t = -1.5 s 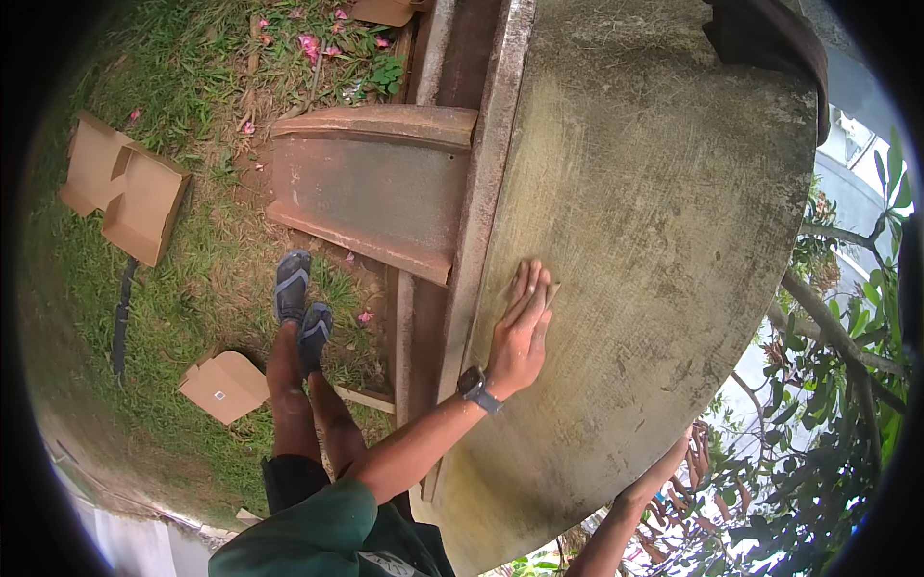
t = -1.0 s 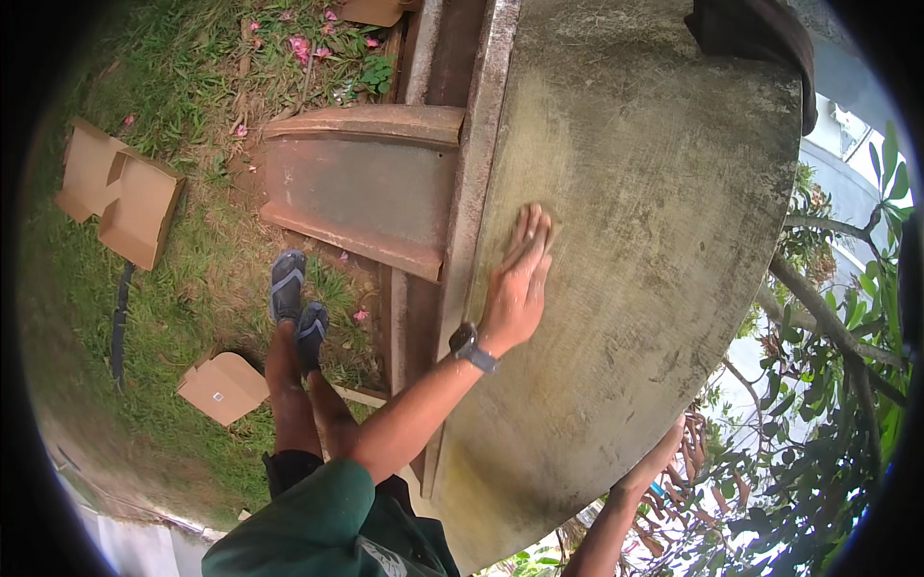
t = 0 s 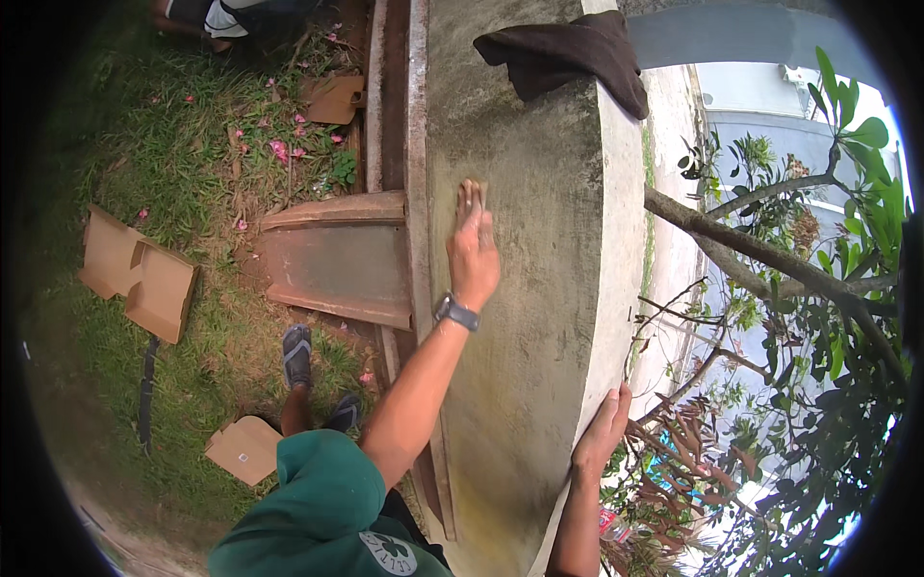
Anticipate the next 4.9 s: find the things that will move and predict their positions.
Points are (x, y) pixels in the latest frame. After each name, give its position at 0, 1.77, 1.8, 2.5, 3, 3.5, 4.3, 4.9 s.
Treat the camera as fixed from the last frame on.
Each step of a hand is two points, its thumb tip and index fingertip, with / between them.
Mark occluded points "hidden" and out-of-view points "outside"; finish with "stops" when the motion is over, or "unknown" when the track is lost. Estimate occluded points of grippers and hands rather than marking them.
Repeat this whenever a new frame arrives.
folded tan sandpaper: (474, 193) (550, 221) (554, 270) (437, 246) (505, 239) (551, 267) (547, 322) (463, 340)
left hand: (502, 271)/(492, 236) (553, 274)/(548, 227) (554, 273)/(549, 226) (465, 262)/(457, 248) (503, 237)/(492, 203) (547, 305)/(542, 258) (548, 355)/(548, 313) (478, 349)/(467, 321)
right hand: (614, 396)/(613, 379) (600, 395)/(605, 382) (600, 395)/(605, 382) (600, 385)/(607, 375) (599, 385)/(607, 373) (603, 387)/(607, 375) (554, 454)/(595, 434) (556, 443)/(599, 425)

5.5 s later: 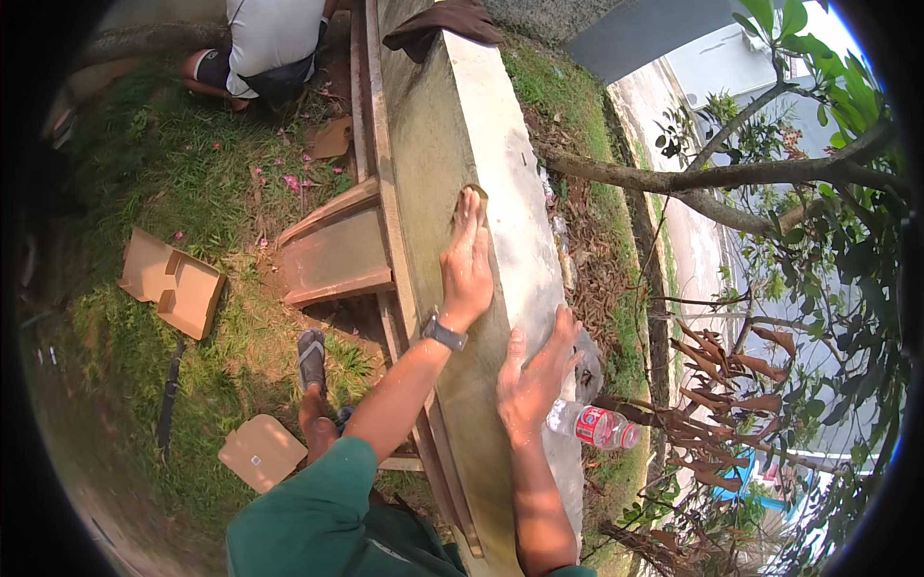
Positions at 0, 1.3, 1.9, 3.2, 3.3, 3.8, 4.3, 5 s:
folded tan sandpaper: (474, 199) (472, 181) (408, 179) (463, 293) (440, 339) (472, 419) (487, 434) (502, 427)
left hand: (477, 232)/(471, 199) (473, 217)/(468, 188) (418, 188)/(417, 182) (470, 344)/(459, 317) (450, 359)/(440, 339) (488, 434)/(479, 410) (492, 434)/(488, 412) (513, 440)/(504, 412)
right hand: (514, 333)/(564, 309) (529, 344)/(576, 326) (522, 342)/(576, 325) (558, 536)/(590, 510) (560, 534)/(591, 509) (561, 531)/(591, 506) (559, 530)/(592, 506) (559, 523)/(592, 500)

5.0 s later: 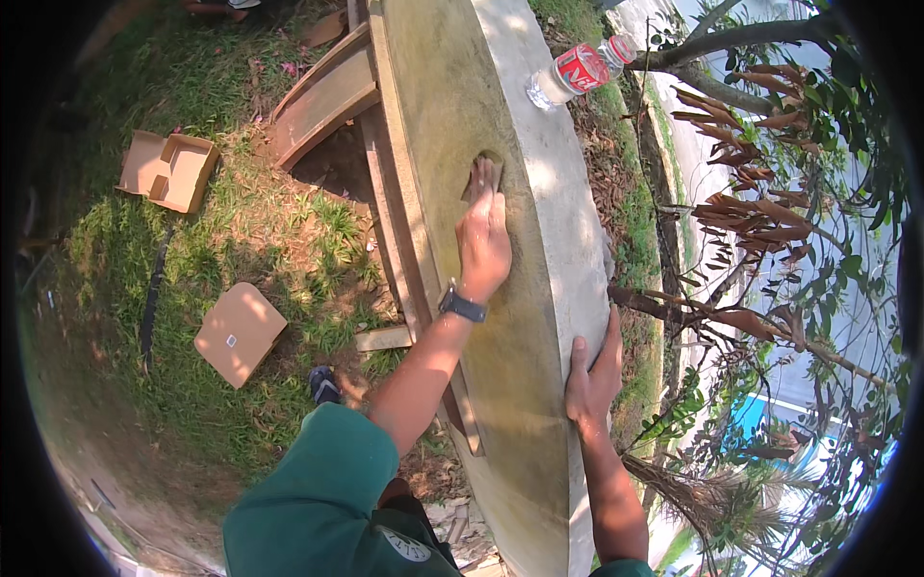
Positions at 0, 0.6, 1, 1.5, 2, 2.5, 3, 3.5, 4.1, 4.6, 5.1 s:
folded tan sandpaper: (485, 170) (463, 79) (469, 106) (507, 206) (454, 281) (472, 342) (536, 376) (561, 404) (531, 376) (524, 427) (582, 401)
left hand: (500, 184)/(486, 154) (477, 125)/(468, 97) (488, 151)/(478, 117) (518, 240)/(512, 199) (475, 286)/(466, 264) (490, 343)/(482, 318) (544, 390)/(540, 358) (563, 428)/(561, 405) (540, 414)/(532, 393) (542, 446)/(535, 429) (561, 435)/(562, 422)
right hand: (577, 341)/(618, 308) (576, 343)/(615, 311) (581, 339)/(618, 309) (586, 339)/(620, 308) (592, 335)/(621, 306) (595, 332)/(620, 306) (609, 327)/(624, 300) (608, 312)/(620, 279) (612, 290)/(613, 267) (613, 295)/(611, 268) (613, 307)/(603, 272)

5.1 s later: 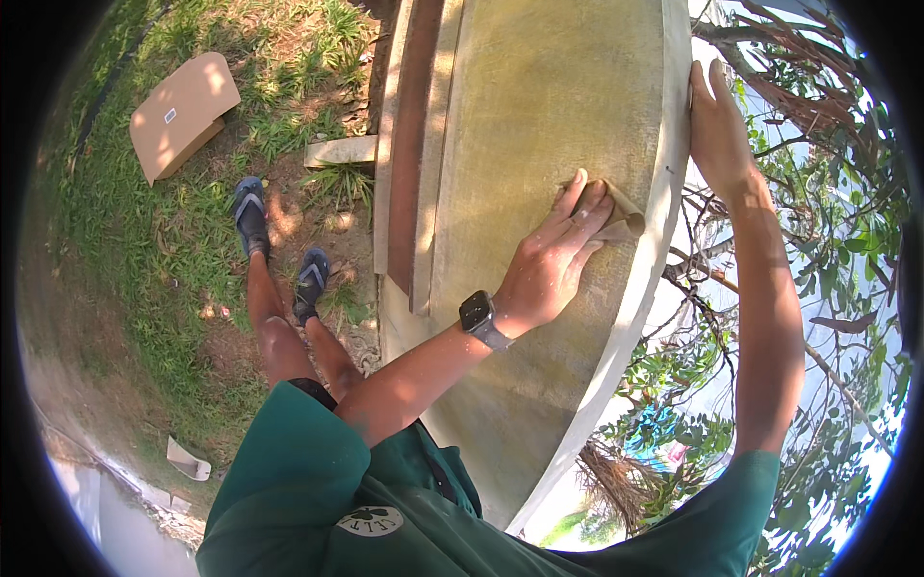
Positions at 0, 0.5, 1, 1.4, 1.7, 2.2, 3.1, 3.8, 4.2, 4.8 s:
folded tan sandpaper: (614, 213) (608, 302) (625, 276) (641, 220) (641, 236) (641, 240) (518, 213) (581, 150) (581, 189) outside
left hand: (569, 270)/(580, 240) (598, 315)/(618, 290) (611, 292)/(627, 246) (619, 262)/(639, 222) (604, 283)/(613, 260) (605, 285)/(619, 257) (508, 280)/(511, 245) (554, 202)/(568, 167) (544, 232)/(577, 182) outside
right hand: (700, 51)/(667, 64) (675, 60)/(688, 60) (667, 61)/(683, 69) (673, 56)/(690, 64) (665, 59)/(687, 70) (663, 63)/(689, 66) (661, 63)/(689, 60) (660, 64)/(688, 62) (648, 69)/(683, 65) (636, 115)/(677, 87)

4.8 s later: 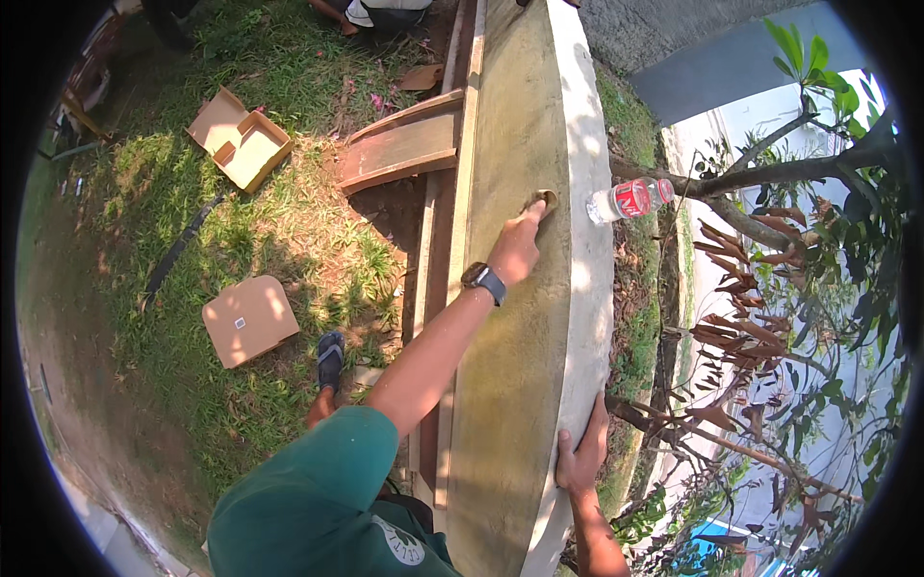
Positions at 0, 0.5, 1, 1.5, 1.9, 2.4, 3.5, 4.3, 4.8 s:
folded tan sandpaper: (541, 203) (554, 156) (529, 83) (541, 121) (539, 117) (526, 131) (486, 68) (509, 52) (531, 33)
left hand: (524, 253)/(538, 220) (525, 200)/(545, 167) (520, 122)/(531, 100) (526, 135)/(545, 108) (527, 127)/(543, 95) (505, 149)/(523, 121) (485, 85)/(490, 78) (514, 52)/(510, 60) (535, 29)/(530, 34)
right hand: (561, 434)/(603, 395) (573, 428)/(614, 409) (518, 173)/(527, 187) (592, 101)/(600, 106) (594, 102)/(601, 111) (594, 100)/(602, 110) (592, 108)/(600, 113) (595, 118)/(604, 120) (587, 82)/(601, 87)

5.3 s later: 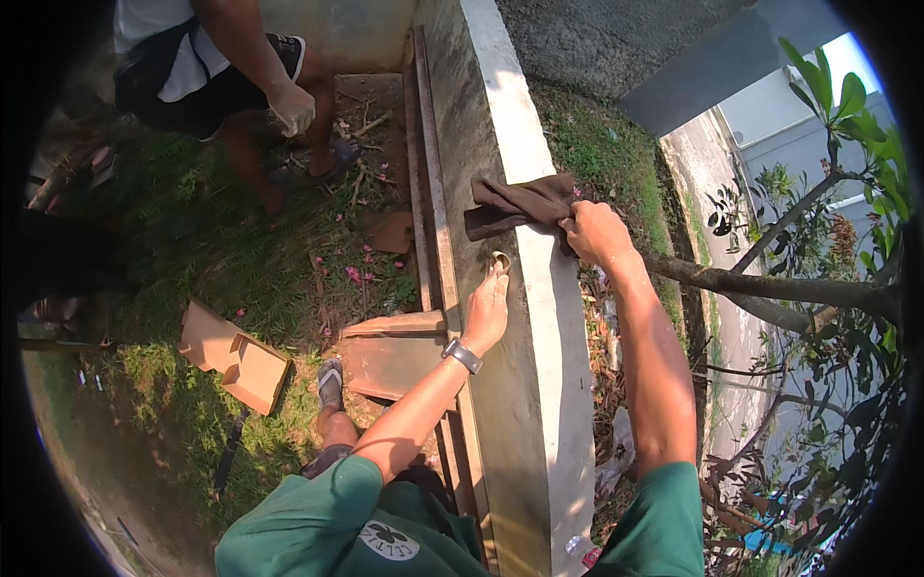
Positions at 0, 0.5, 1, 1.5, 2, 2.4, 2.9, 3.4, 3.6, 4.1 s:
folded tan sandpaper: (498, 264) (519, 302) (515, 274) (511, 244) (518, 260) (517, 315) (507, 216) (526, 205) (527, 324) (513, 276)
dark brown cloth: (525, 203) (522, 207) (330, 295) (257, 354) stops
left hand: (503, 289)/(500, 278) (523, 321)/(521, 306) (522, 348)/(521, 328) (522, 279)/(522, 263) (538, 274)/(522, 248) (551, 321)/(515, 283) (545, 278)/(509, 246) (561, 257)/(529, 217) (555, 337)/(530, 287) (530, 300)/(517, 263)
right hand: (566, 225)/(575, 219) (552, 216)/(556, 207) (278, 332)/(286, 307) (592, 224)/(589, 226) (583, 311)/(586, 299) (575, 315)/(581, 303) (582, 314)/(581, 303) (599, 315)/(593, 311) (603, 319)/(598, 310) (540, 187)/(541, 157)

